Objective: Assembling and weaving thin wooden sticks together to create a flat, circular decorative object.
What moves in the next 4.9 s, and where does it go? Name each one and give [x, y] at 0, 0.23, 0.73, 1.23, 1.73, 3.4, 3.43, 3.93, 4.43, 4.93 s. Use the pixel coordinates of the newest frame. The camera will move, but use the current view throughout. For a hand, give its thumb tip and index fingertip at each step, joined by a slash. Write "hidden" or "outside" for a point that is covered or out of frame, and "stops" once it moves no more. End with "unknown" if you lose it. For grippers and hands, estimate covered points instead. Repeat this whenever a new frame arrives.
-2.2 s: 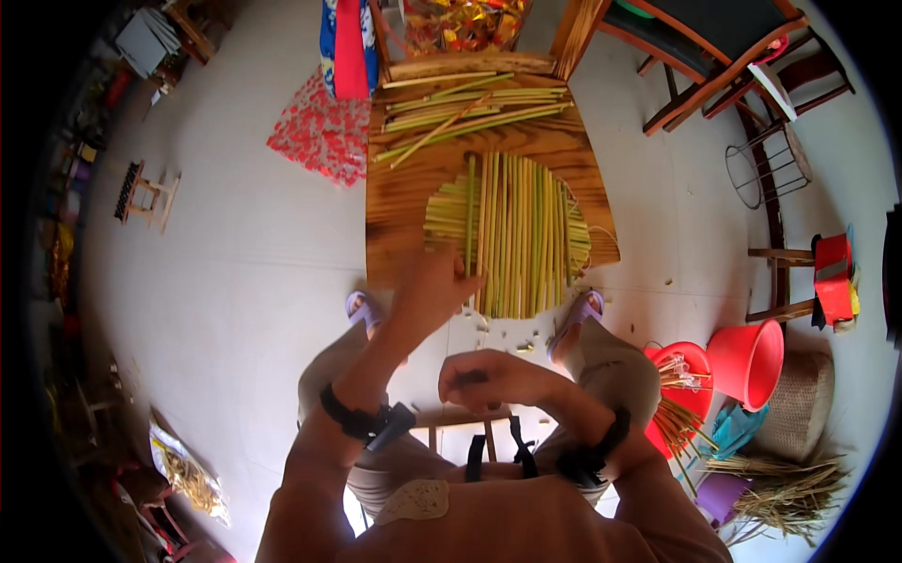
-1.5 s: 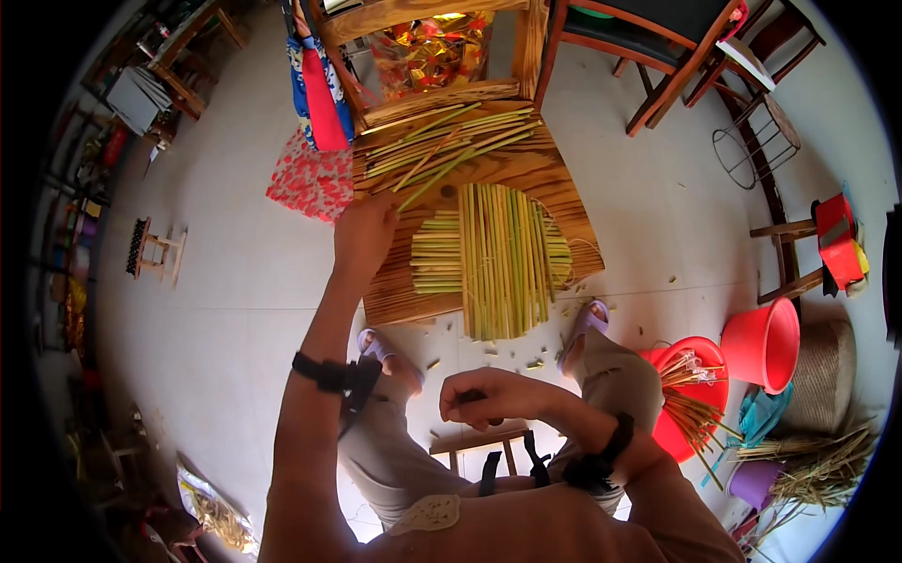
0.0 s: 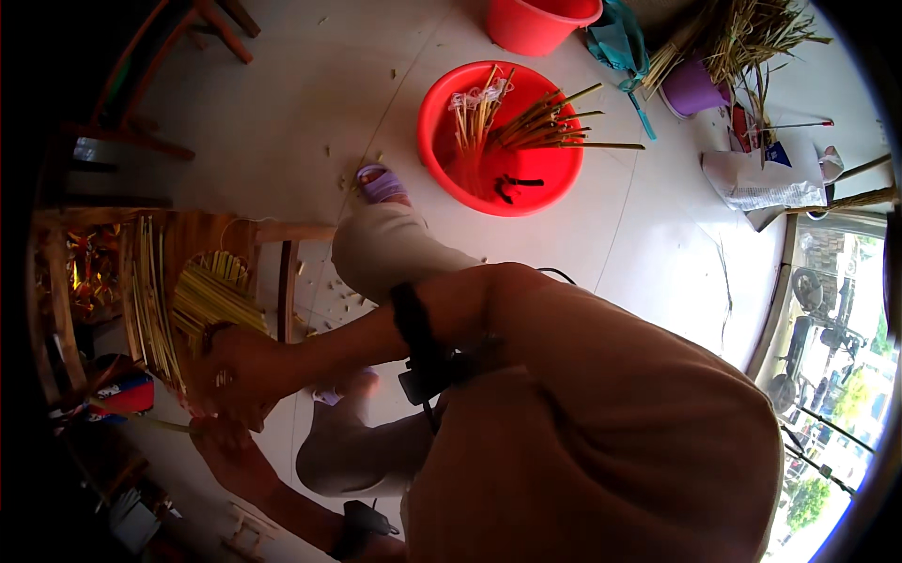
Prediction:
long yellow-green stick: [158, 422] [176, 383] [213, 391] [230, 366] [240, 346] [303, 323] [300, 320] [278, 305] [199, 367] [207, 387]
thin green stick: [589, 145] [589, 145] [572, 119] [562, 103] [563, 103] [259, 425] [256, 424] [224, 397] [122, 398] [149, 409]
dark-handled awl: hidden hidden hidden hidden hidden [299, 174] [301, 175] [313, 272] [218, 173] [188, 246]
left hand: [197, 427]/[195, 399] [248, 394]/[264, 380] [269, 390]/[297, 411] [289, 372]/[310, 394] [295, 360]/[315, 379] [319, 355]/[344, 347] [319, 354]/[344, 346] [314, 359]/[304, 363] [247, 402]/[254, 395] [241, 411]/[248, 398]
right hand: [228, 414]/[226, 411] [249, 393]/[245, 387] [520, 101]/[520, 99] [523, 117]/[520, 114] [538, 101]/[534, 100] [259, 188]/[248, 170] [258, 188]/[249, 168] [253, 277]/[278, 270] [174, 163]/[185, 169] [165, 252]/[171, 252]

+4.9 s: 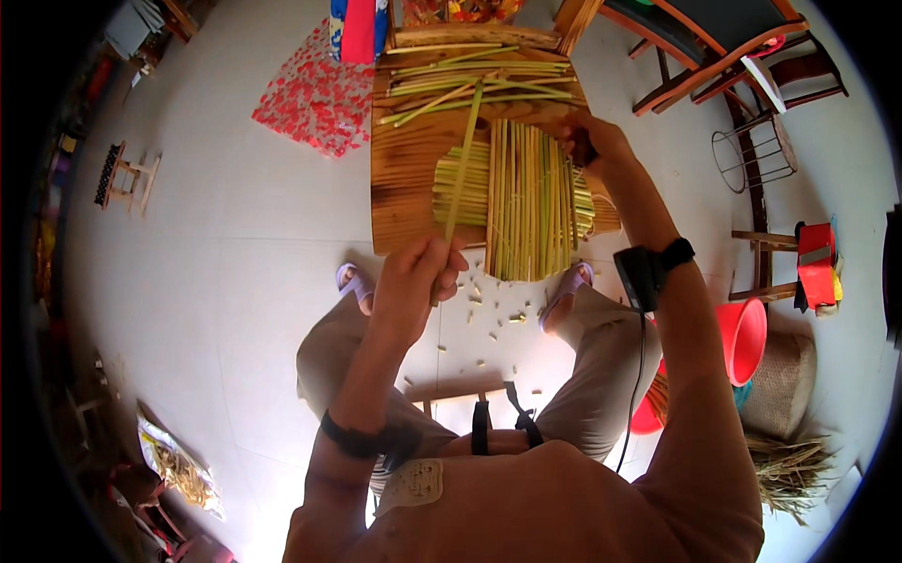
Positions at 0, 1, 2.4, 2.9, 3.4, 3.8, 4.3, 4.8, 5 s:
long yellow-green stick: [459, 183] [613, 305] [474, 220] [490, 218] [491, 220] [495, 219] [498, 220] [404, 241] [458, 240]
dark-handled awl: [581, 145] hidden hidden hidden [517, 178] [518, 177] [520, 177] hidden hidden
left hand: [440, 239]/[459, 247] [548, 328]/[557, 350] [472, 257]/[465, 257] [489, 250]/[482, 245] [496, 252]/[489, 252] [498, 253]/[490, 254] [478, 257]/[487, 242] [444, 238]/[430, 209] [461, 167]/[447, 162]
right hand: [573, 113]/[570, 120] [561, 323]/[551, 316] [505, 191]/[502, 164] [503, 191]/[498, 160] [503, 190]/[492, 159] [503, 196]/[493, 168] [501, 190]/[489, 160] [502, 190]/[497, 142] [502, 190]/[501, 145]

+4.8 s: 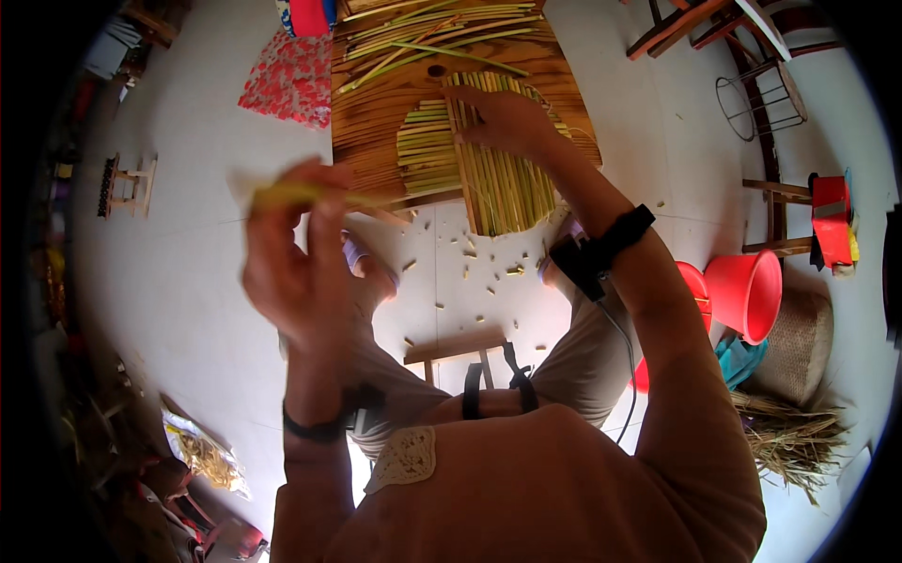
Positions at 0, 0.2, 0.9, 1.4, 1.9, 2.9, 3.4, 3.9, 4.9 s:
long yellow-green stick: [313, 194] [402, 190] [451, 165] [450, 166] [449, 166] [437, 157] stops
dark-handled awl: hidden hidden hidden hidden [472, 118] [469, 114] [528, 182] [498, 284] hidden
left hand: [355, 185]/[333, 159] [395, 117]/[384, 115] [446, 109]/[435, 114] [456, 211]/[460, 225] [471, 211]/[487, 211] [451, 191]/[468, 192] stops
right hand: [460, 137]/[451, 90] [459, 137]/[456, 91] [457, 143]/[442, 103] [457, 139]/[437, 99] [456, 142]/[438, 101] [449, 135]/[440, 92] [498, 196]/[516, 181] [475, 249]/[479, 244] [460, 165]/[458, 143]

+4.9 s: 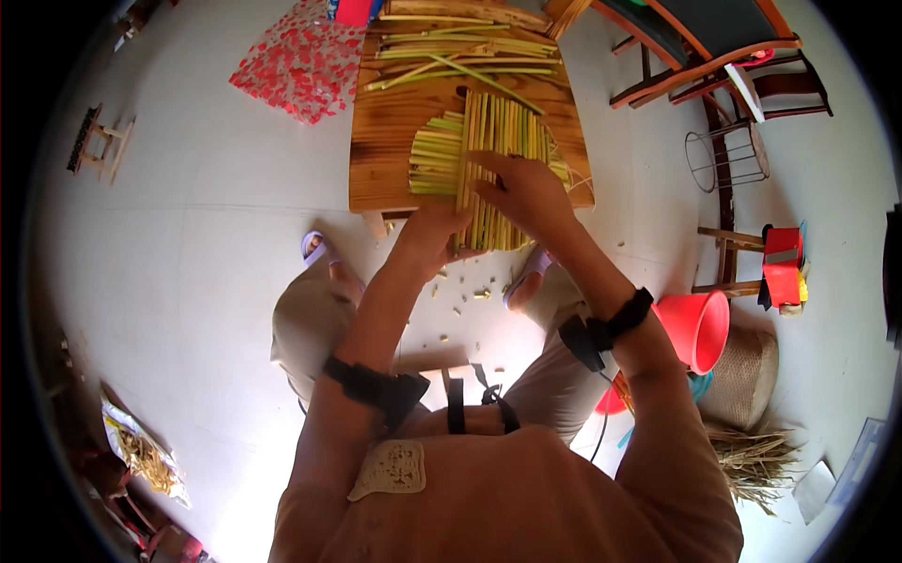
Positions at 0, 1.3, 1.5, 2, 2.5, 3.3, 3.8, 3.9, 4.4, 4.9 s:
left hand: [471, 207]/[481, 206] [479, 210]/[488, 213] [480, 209]/[487, 212] [483, 210]/[486, 218] [488, 216]/[490, 219] [485, 225]/[468, 218] [476, 221]/[445, 203] [470, 219]/[446, 204] [458, 214]/[451, 212] [441, 197]/[445, 206]
right hand: [486, 183]/[485, 162] [481, 188]/[486, 184] [480, 187]/[485, 182] [472, 186]/[479, 182] [471, 201]/[478, 186] [470, 205]/[478, 193] [470, 205]/[476, 194] [470, 203]/[475, 193] [471, 202]/[475, 192] [461, 193]/[465, 184]

